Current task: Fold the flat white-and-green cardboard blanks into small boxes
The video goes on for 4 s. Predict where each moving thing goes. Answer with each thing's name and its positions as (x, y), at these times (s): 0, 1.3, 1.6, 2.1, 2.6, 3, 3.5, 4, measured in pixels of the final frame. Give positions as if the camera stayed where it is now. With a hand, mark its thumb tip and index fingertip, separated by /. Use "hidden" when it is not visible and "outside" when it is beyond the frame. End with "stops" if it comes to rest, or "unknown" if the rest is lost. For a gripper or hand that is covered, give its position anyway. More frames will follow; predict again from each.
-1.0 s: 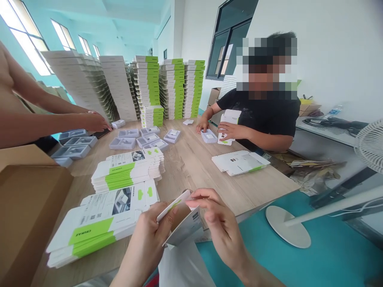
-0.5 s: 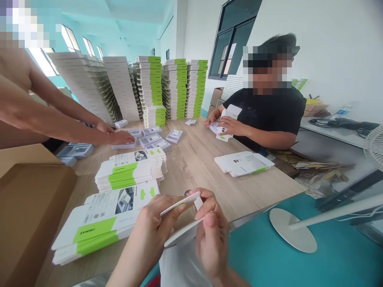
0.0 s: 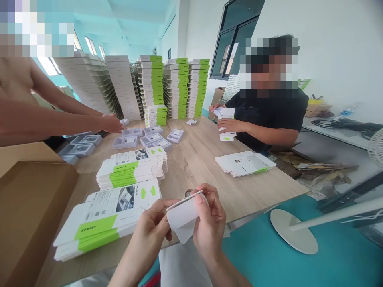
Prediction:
white-and-green cardboard box blank: (184, 217) (183, 207) (183, 206) (186, 206) (190, 203) (189, 202) (187, 200) (186, 200)
left hand: (182, 214)/(184, 207) (176, 205)/(180, 193) (175, 205)/(180, 193) (169, 193)/(175, 189) (178, 190)/(181, 194) (174, 192)/(183, 195) (171, 190)/(181, 191) (167, 187)/(179, 186)

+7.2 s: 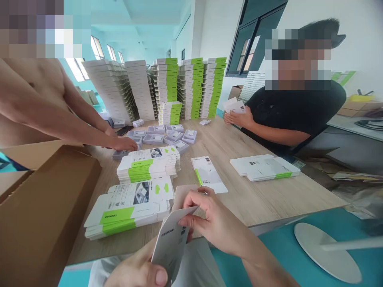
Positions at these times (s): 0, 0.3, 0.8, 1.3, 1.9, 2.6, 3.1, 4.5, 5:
white-and-green cardboard box blank: (172, 239) (182, 238) (178, 215) (183, 211) (193, 216) (195, 216) (195, 220) (195, 218) (190, 216)
left hand: (163, 259)/(173, 230) (176, 245)/(182, 223) (172, 215)/(176, 221) (172, 228)/(153, 204) (175, 228)/(177, 221) (177, 231)/(167, 217) (175, 227)/(173, 219) (174, 224)/(175, 205) (180, 218)/(181, 207)
right hand: (179, 213)/(186, 221) (184, 218)/(182, 205) (183, 214)/(176, 210) (192, 220)/(194, 194) (218, 184)/(205, 183) (210, 203)/(199, 189) (224, 183)/(187, 205) (188, 210)/(195, 217) (206, 203)/(195, 198)

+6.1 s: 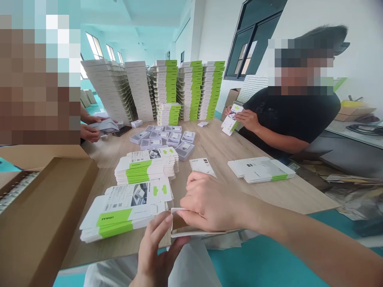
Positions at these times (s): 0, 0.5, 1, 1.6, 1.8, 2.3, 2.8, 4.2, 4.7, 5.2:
white-and-green cardboard box blank: (191, 224) (192, 221) (194, 215) (195, 218) (191, 211) (188, 212) (184, 212) (182, 207) (180, 206) (176, 208)
left hand: (179, 232)/(171, 217) (181, 226)/(184, 211) (175, 224)/(186, 205) (170, 224)/(183, 206) (178, 219)/(182, 203) (169, 221)/(184, 219) (170, 203)/(174, 204) (169, 199)/(176, 203) (168, 195)/(158, 193) (161, 197)/(169, 207)
right hand: (179, 210)/(201, 220) (191, 202)/(205, 213) (207, 203)/(217, 215) (203, 207)/(202, 228) (228, 205)/(191, 203) (201, 200)/(188, 209) (198, 200)/(202, 222) (190, 196)/(189, 204) (187, 191)/(195, 193) (187, 193)/(180, 197)

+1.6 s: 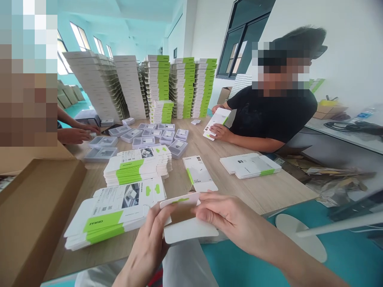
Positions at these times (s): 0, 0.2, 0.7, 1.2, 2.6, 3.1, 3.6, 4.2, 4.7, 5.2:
white-and-green cardboard box blank: (187, 218) (183, 212) (179, 213) (176, 213) (173, 208) (172, 207) (167, 209) (172, 211) (176, 206) (169, 201)
left hand: (163, 225)/(176, 205) (171, 219)/(175, 202) (160, 222)/(177, 219) (162, 203)/(167, 204) (160, 200)/(168, 203) (160, 195)/(149, 194) (153, 198)/(161, 207) (161, 205)/(162, 203) (162, 207)/(164, 196) (162, 199)/(155, 196)
right hand: (195, 206)/(194, 227) (219, 204)/(184, 203) (193, 199)/(181, 209) (190, 200)/(195, 221) (182, 195)/(181, 203) (180, 191)/(188, 192) (179, 192)/(173, 196) (179, 197)/(175, 200) (197, 189)/(179, 192) (184, 198)/(176, 185)

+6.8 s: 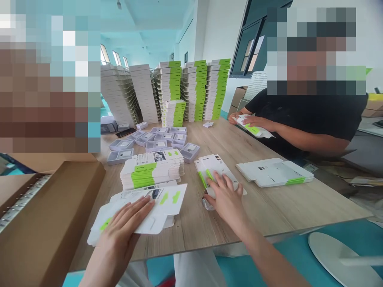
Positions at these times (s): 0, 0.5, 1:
white-and-green cardboard box blank: (217, 174) (217, 165) (217, 165)
white-and-green cardboard box blank: (141, 210) (173, 220) (174, 249)
left hand: (135, 223)/(150, 205) (161, 210)/(166, 214) (164, 266)/(175, 232)
right hand: (208, 190)/(205, 180) (190, 202)/(184, 186) (179, 213)/(188, 221)

